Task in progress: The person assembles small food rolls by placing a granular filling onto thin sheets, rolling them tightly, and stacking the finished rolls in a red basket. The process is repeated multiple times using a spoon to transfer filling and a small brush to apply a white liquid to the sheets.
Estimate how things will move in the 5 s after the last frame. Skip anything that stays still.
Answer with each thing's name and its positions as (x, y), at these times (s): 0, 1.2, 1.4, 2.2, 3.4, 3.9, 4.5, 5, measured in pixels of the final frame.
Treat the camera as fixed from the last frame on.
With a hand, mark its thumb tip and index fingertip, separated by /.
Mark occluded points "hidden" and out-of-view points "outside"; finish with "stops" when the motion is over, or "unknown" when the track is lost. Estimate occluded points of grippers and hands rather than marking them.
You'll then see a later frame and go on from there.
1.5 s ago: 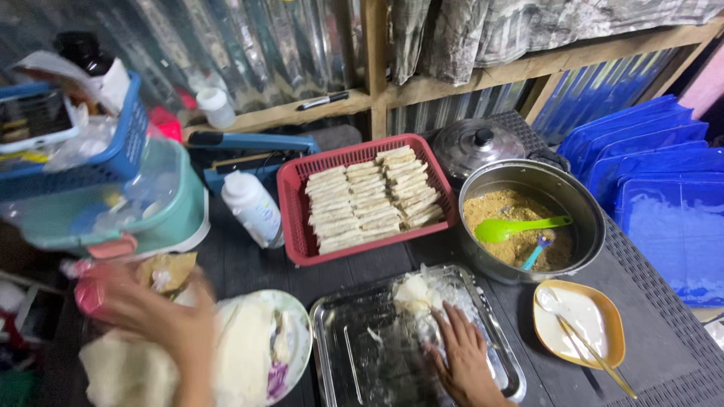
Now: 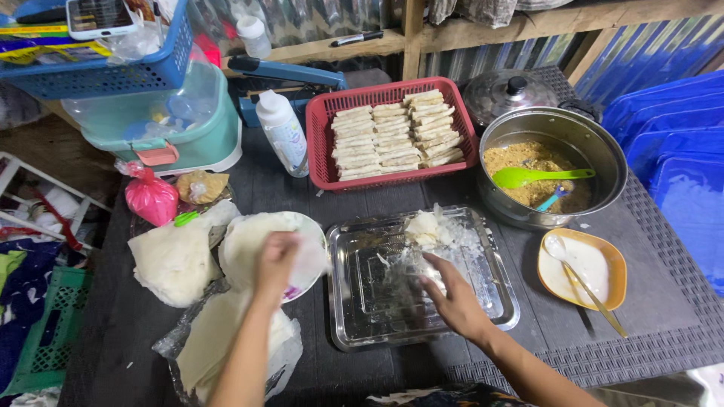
thin white spring roll wrapper: (308, 259) (411, 299) (412, 295) (422, 308) (472, 281) stops
large green plastic spoon: (536, 175) (536, 175) (536, 175) (536, 175) (593, 125) (561, 132) (564, 120) (572, 120)
small blue and teal spoon: (552, 199) (552, 199) (552, 199) (552, 199) (565, 187) (520, 136) (520, 137) (516, 145)
left hand: (298, 248)/(294, 240) (382, 302)/(383, 302) (385, 301)/(389, 297) (399, 300)/(389, 294) (540, 196)/(535, 198) (516, 157)/(513, 141) (510, 156)/(508, 146) (507, 159)/(504, 151)
right hand: (422, 280)/(425, 255) (448, 302)/(445, 293) (450, 300)/(450, 292) (566, 186)/(562, 178) (604, 144)/(604, 149) (569, 152)/(566, 157) (584, 127)/(574, 131) (580, 129)/(578, 127)

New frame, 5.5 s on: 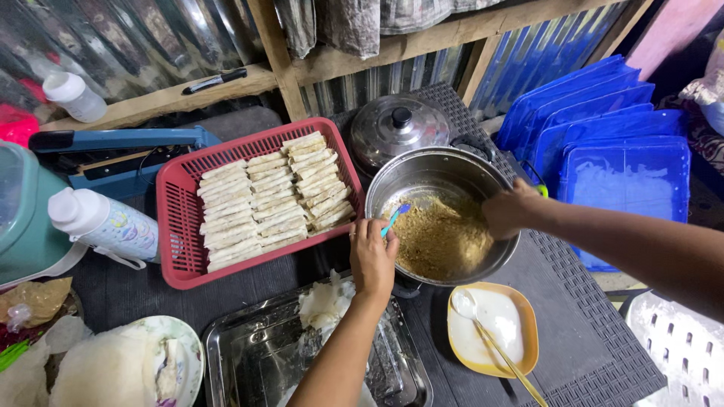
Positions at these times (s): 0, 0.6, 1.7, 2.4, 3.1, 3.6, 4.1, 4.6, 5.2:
thin white spring roll wrapper: (365, 398) (365, 398) (365, 398) (365, 398) (365, 398) (365, 398) (339, 405) (333, 401) (332, 404)
large green plastic spoon: (509, 206) (479, 204) (474, 209) (442, 184) (472, 204) (486, 214) stops
small blue and teal spoon: (393, 220) (394, 221) (396, 218) (390, 216) (390, 218) (416, 221) (442, 264) (451, 250) (379, 367)
left hand: (390, 233)/(384, 225) (391, 235)/(385, 227) (392, 235)/(384, 227) (386, 231)/(380, 223) (389, 231)/(381, 225) (423, 273)/(409, 265) (307, 382)/(298, 373) outside outside/(293, 403)
right hand: (499, 230)/(506, 228) (488, 201)/(494, 203) (472, 218)/(476, 212) (454, 197)/(449, 187) (479, 211)/(473, 189) (424, 237)/(418, 246) (467, 265)/(470, 265) (469, 253)/(466, 252) (408, 363)/(403, 359)

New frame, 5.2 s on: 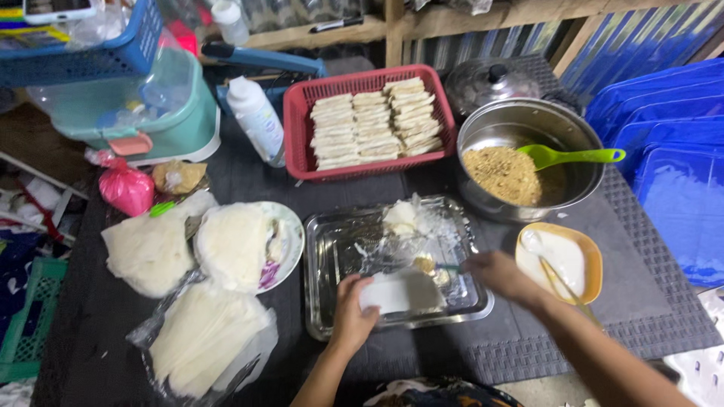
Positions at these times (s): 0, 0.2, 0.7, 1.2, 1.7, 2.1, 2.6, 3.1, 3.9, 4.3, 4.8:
thin white spring roll wrapper: (399, 292) (393, 296) (390, 298) (392, 298) (392, 298) (393, 298) (393, 298) (395, 296) (391, 297) (360, 273) (353, 282)
small blue and teal spoon: (445, 267) (424, 293) (401, 299) (426, 294) (401, 295) (400, 302) (420, 295) (398, 298) (499, 184) (509, 196) (509, 196)
left hand: (373, 310)/(370, 281) (368, 321)/(376, 301) (370, 316)/(367, 314) (369, 316)/(366, 314) (369, 315)/(366, 312) (370, 315)/(365, 313) (371, 316)/(367, 311) (375, 313)/(372, 312) (383, 311)/(379, 301) (373, 345)/(379, 327) (364, 293)/(365, 289)
right hand: (470, 268)/(464, 267) (441, 292)/(442, 293) (422, 304)/(416, 293) (454, 307)/(444, 291) (428, 310)/(418, 292) (430, 315)/(416, 293) (448, 310)/(439, 292) (429, 312)/(416, 291) (494, 219)/(498, 203) (434, 275)/(432, 265) (427, 277)/(426, 269)

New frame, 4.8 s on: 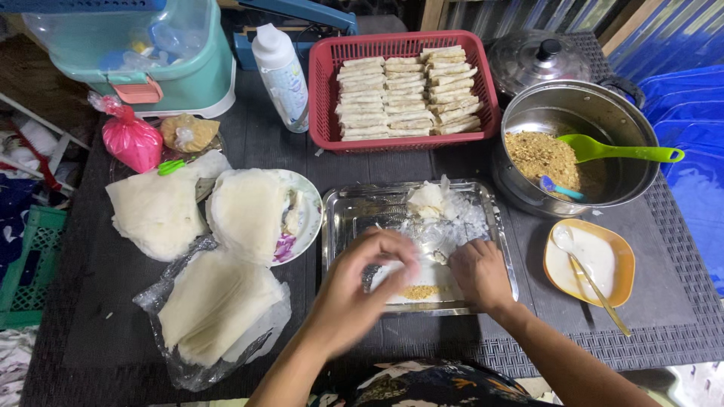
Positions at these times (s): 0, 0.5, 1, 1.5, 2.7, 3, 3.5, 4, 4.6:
left hand: (408, 286)/(408, 282) (386, 304)/(386, 295) (389, 289)/(389, 282) (388, 282)/(393, 275) (389, 295)/(386, 295) (388, 294)/(386, 288) (390, 299)/(388, 296) (390, 295)/(387, 296) (398, 302)/(388, 291)
right hand: (453, 263)/(453, 255) (459, 286)/(464, 281) (451, 288)/(453, 279) (453, 289)/(450, 280) (448, 304)/(440, 291) (441, 301)/(438, 292) (443, 302)/(437, 290) (442, 303)/(439, 287) (441, 293)/(442, 284)

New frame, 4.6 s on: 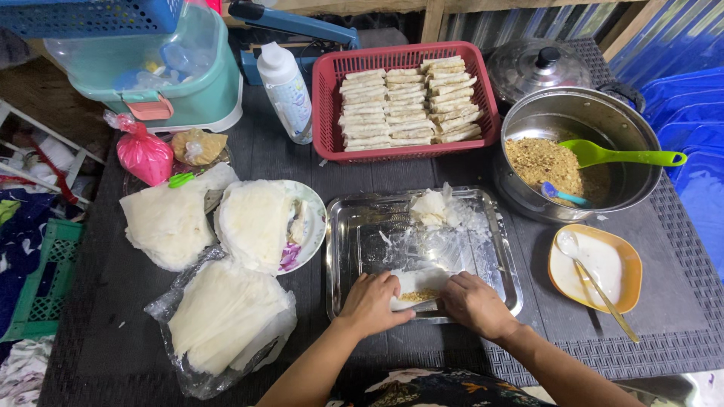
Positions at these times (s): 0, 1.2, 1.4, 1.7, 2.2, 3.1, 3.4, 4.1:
left hand: (403, 311)/(392, 300) (417, 300)/(420, 283) (421, 302)/(420, 284) (422, 303)/(421, 286) (410, 287)/(406, 286) (413, 298)/(416, 285) (424, 303)/(422, 291) (406, 293)/(402, 289)
right hand: (445, 302)/(446, 292) (436, 297)/(430, 278) (440, 296)/(436, 281) (443, 294)/(439, 280) (447, 296)/(444, 284) (441, 296)/(436, 281) (436, 286)/(432, 276) (441, 310)/(439, 296)

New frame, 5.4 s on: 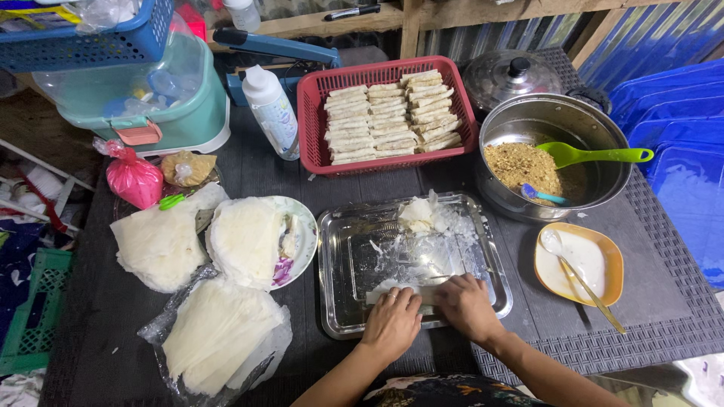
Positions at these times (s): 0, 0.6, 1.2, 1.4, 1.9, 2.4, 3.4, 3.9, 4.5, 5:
left hand: (420, 316)/(414, 298) (422, 312)/(416, 288) (415, 316)/(408, 306) (406, 317)/(397, 302) (398, 306)/(396, 297) (411, 309)/(402, 295) (406, 300)/(401, 289) (404, 310)/(400, 297) (400, 318)/(395, 310) (396, 291)/(393, 290)
right hand: (438, 303)/(440, 292) (446, 307)/(449, 299) (449, 310)/(444, 300) (446, 314)/(442, 300) (443, 315)/(439, 305) (447, 313)/(441, 303) (502, 277)/(475, 284) (434, 309)/(427, 299) (445, 312)/(443, 300) (436, 304)/(431, 286)

